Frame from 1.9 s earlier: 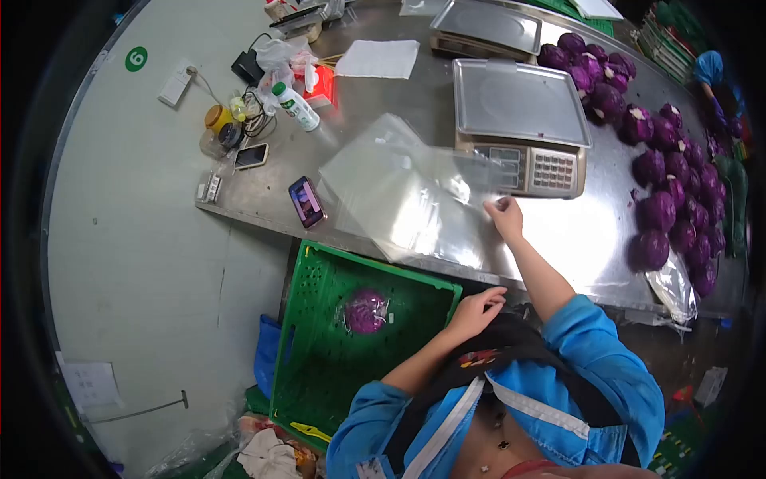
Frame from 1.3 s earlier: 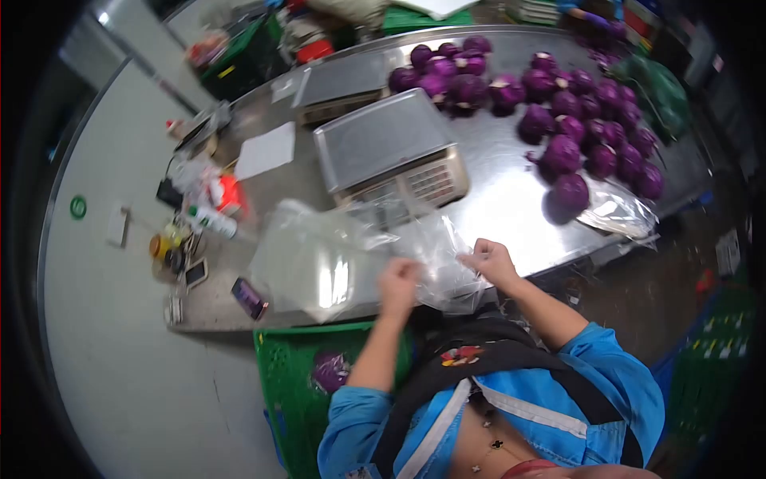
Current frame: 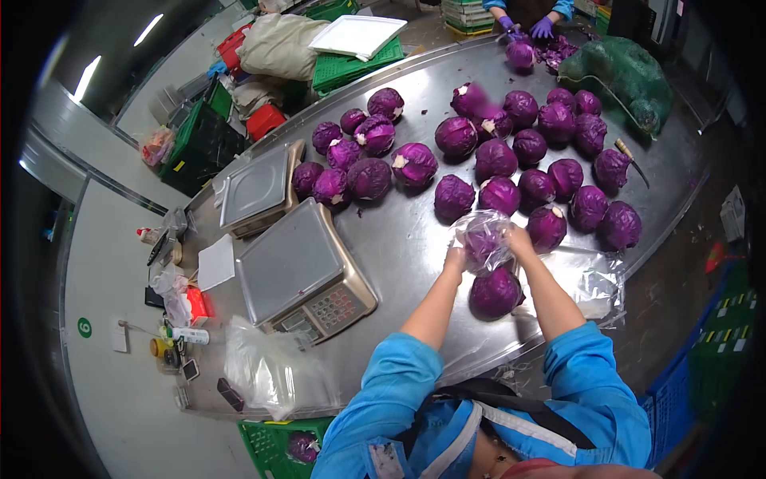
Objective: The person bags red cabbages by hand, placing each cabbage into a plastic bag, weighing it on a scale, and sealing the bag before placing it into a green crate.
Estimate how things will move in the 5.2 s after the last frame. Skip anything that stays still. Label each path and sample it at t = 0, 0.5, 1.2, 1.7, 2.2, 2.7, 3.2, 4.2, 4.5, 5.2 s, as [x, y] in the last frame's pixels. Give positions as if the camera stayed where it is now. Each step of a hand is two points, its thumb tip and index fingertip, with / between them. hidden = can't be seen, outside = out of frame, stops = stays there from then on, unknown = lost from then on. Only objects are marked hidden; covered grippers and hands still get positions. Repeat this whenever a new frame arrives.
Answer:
red cabbage: [485, 242] [423, 341] [290, 273] [292, 271] [292, 271] [292, 271] [292, 271] [287, 269] [281, 270] outside
clear plastic bag: [485, 235] [416, 349] [291, 308] [281, 313] [280, 314] [285, 309] [285, 305] [275, 274] [272, 274] outside
left hand: [460, 237]/[460, 239] [366, 322]/[365, 313] [275, 330]/[268, 323] [317, 360]/[327, 357] [315, 358]/[323, 358] [306, 363]/[318, 360] [297, 360]/[308, 355] [261, 269]/[260, 259] [253, 262]/[269, 252] outside
right hand: [506, 231]/[511, 220] [446, 294]/[435, 280] [345, 300]/[345, 301] [322, 365]/[321, 361] [312, 380]/[314, 377] [327, 383]/[326, 379] [413, 409]/[416, 403] [318, 249]/[322, 258] [275, 281]/[273, 246] [293, 465]/[277, 462]

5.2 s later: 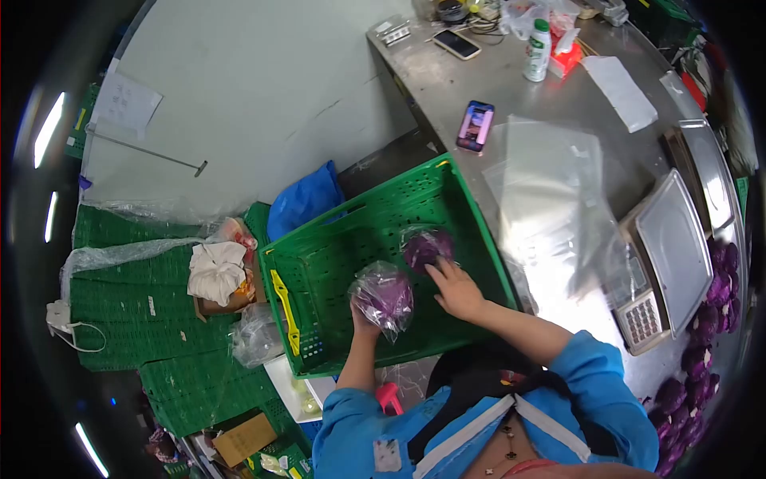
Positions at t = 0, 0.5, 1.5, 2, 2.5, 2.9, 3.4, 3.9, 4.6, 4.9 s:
bagged red cabbage: [426, 250] [436, 215] [426, 220] stops
red cabbage: [383, 297] [441, 260] stops
clear plastic bag: [383, 297] [442, 262] stops
large red cabbage: [706, 326] [706, 326] [706, 326] [678, 346] [629, 396] [633, 401] [645, 375] [598, 354] [597, 391] [619, 385]
clear plastic bag: hidden hidden [593, 281] [587, 271] [619, 345] [671, 374] [615, 420] [612, 346] [614, 398] [597, 414]
left hand: [356, 289]/[377, 278] [416, 252]/[425, 254] [597, 303]/[598, 294] [590, 290]/[587, 284] [615, 349]/[616, 349] [630, 412]/[645, 397] [611, 399]/[599, 406] [606, 337]/[599, 322] [619, 378]/[624, 375] [544, 428]/[547, 422]
right hand: [440, 298]/[434, 270] [445, 203]/[446, 196] [695, 361]/[706, 363] [658, 376]/[670, 375] [619, 390]/[649, 366] [679, 389]/[674, 398] [659, 400]/[654, 398] [627, 366]/[629, 366] [626, 408]/[631, 398] [570, 460]/[575, 454]

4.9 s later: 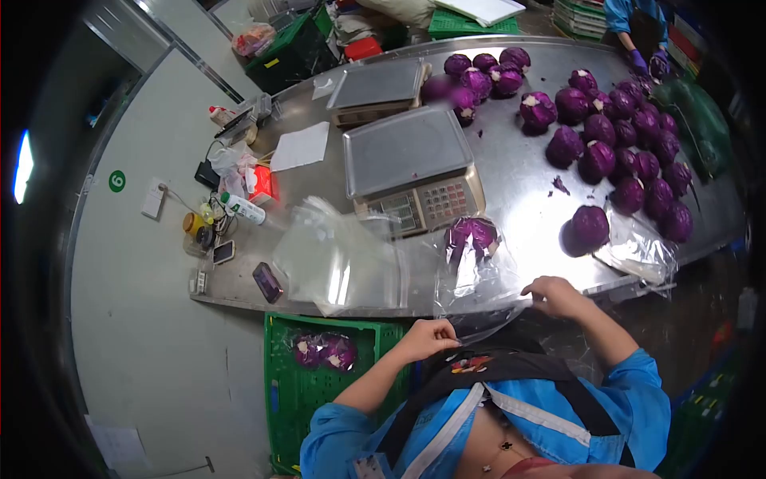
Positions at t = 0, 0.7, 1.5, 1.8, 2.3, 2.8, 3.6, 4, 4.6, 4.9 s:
large red cabbage: [472, 241] [494, 275] [494, 275] [494, 275] [494, 275] [495, 272] [493, 263] [493, 258] [498, 270] [480, 266]
clear plastic bag: [474, 275] [490, 324] [509, 329] [493, 319] [489, 283] [491, 273] [489, 267] [492, 264] [501, 270] [481, 264]
left hand: [454, 337]/[452, 332] [464, 358]/[470, 358] [475, 364]/[482, 367] [454, 375]/[459, 356] [461, 313]/[466, 309] [463, 274]/[442, 238] [454, 283]/[456, 288] [449, 268]/[451, 272] [465, 257]/[456, 246] [439, 248]/[454, 241]
right hand: [534, 305]/[530, 298] [479, 368]/[482, 364] [484, 386]/[487, 379] [624, 406]/[626, 410] [520, 307]/[519, 297] [532, 268]/[520, 280] [541, 233]/[538, 238] [536, 229]/[534, 233] [521, 253]/[525, 228] [483, 240]/[476, 239]

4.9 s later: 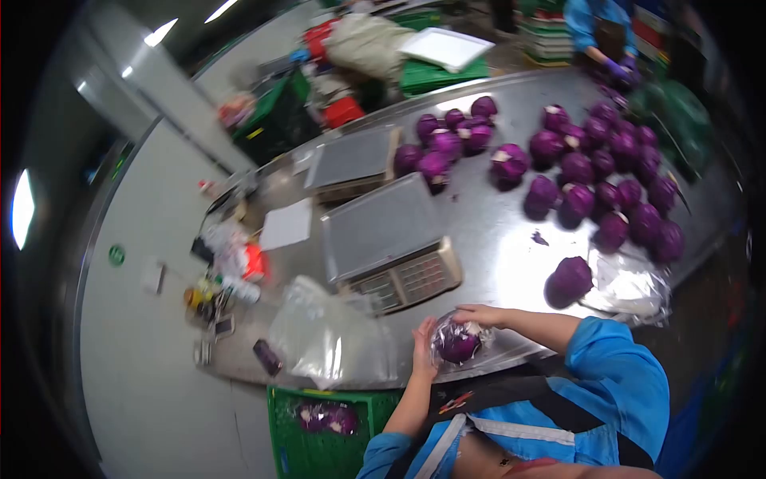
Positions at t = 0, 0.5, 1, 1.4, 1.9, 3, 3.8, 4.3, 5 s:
large red cabbage: [457, 340] [335, 452] [364, 418] stops
clear plastic bag: [457, 340] [332, 453] [364, 419] stops
red cabbage: [571, 278] [571, 278] [571, 278] [571, 278] [569, 278] [517, 306] [517, 306] [508, 337] [557, 284]
clear plastic bag: hidden hidden hidden hidden [366, 340] [361, 337] [466, 280] [527, 294] [546, 354]
left hand: [414, 330]/[431, 318] [318, 458]/[324, 442] [343, 441]/[353, 433] [313, 403]/[302, 413] [367, 343]/[364, 335] [368, 330]/[367, 332] [472, 372]/[468, 354] [519, 355]/[515, 343] [513, 336]/[516, 343]
right hand: [457, 318]/[454, 312] [402, 385]/[401, 374] [436, 385]/[438, 374] [488, 363]/[490, 355] [571, 272]/[586, 261] [456, 313]/[470, 276] [485, 244]/[494, 247] [543, 263]/[562, 269] [544, 317]/[536, 327]

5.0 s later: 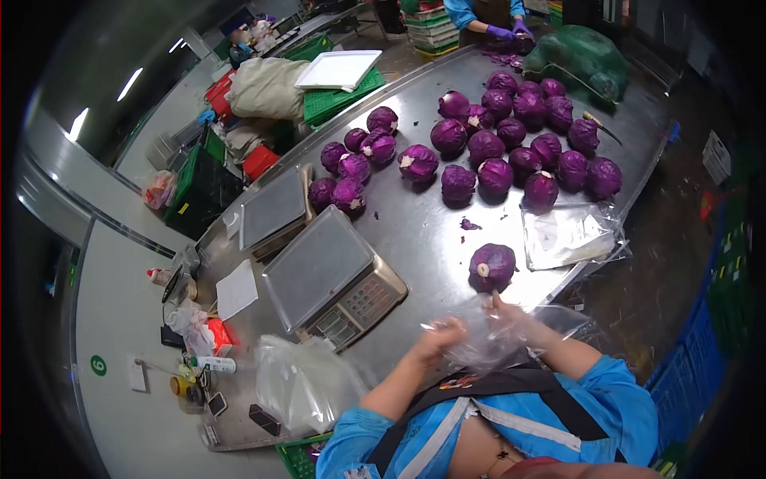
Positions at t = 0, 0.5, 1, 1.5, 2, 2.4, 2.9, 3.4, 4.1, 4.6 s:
red cabbage: [492, 266] [482, 271] [477, 302] [454, 321] [453, 339] stops
clear plastic bag: [503, 335] [481, 278] [477, 311] [467, 349] [472, 363] stops
left hand: [459, 332]/[467, 336] [460, 269]/[457, 262] [438, 295]/[437, 291] [445, 409]/[445, 396] [472, 406]/[476, 406] [470, 412]/[478, 411] [469, 406]/[478, 403] [472, 407]/[479, 405] [471, 409]/[477, 408] [448, 413]/[434, 400]
right hand: [491, 301]/[486, 313] [504, 254]/[499, 256] [489, 263]/[482, 264] [516, 361]/[508, 362] [515, 404]/[519, 396] [482, 426]/[483, 420] [482, 414]/[482, 407] [484, 419]/[482, 415] [478, 419]/[478, 417] [588, 381]/[573, 368]

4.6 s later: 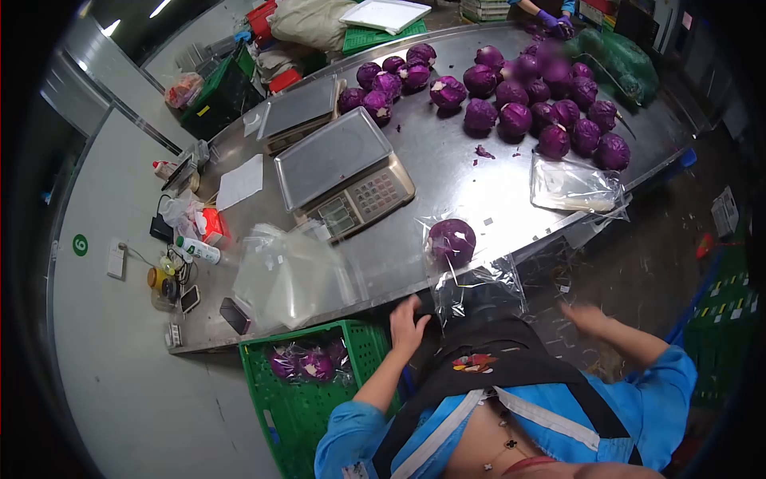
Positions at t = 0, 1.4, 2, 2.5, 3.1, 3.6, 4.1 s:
red cabbage: [451, 243] [432, 239] [296, 403] [293, 390] stops
clear plastic bag: [467, 273] [435, 242] [295, 402] [293, 390] stops
red cabbage: [515, 121] [515, 121] [515, 121] [515, 121] [516, 115] [511, 150] [355, 123]
clear plastic bag: hidden hidden hidden hidden [311, 262] [324, 272] [319, 259]
left hand: [433, 319]/[422, 302] [403, 223]/[407, 220] [289, 419]/[291, 404] [276, 340]/[262, 339] [335, 258]/[333, 262] [341, 269]/[338, 272] [315, 261]/[316, 262]
right hand: [576, 322]/[564, 304] [440, 221]/[430, 213] [374, 292]/[375, 290] [412, 268]/[412, 263] [511, 117]/[523, 90] [517, 129]/[518, 133] [357, 142]/[348, 111]

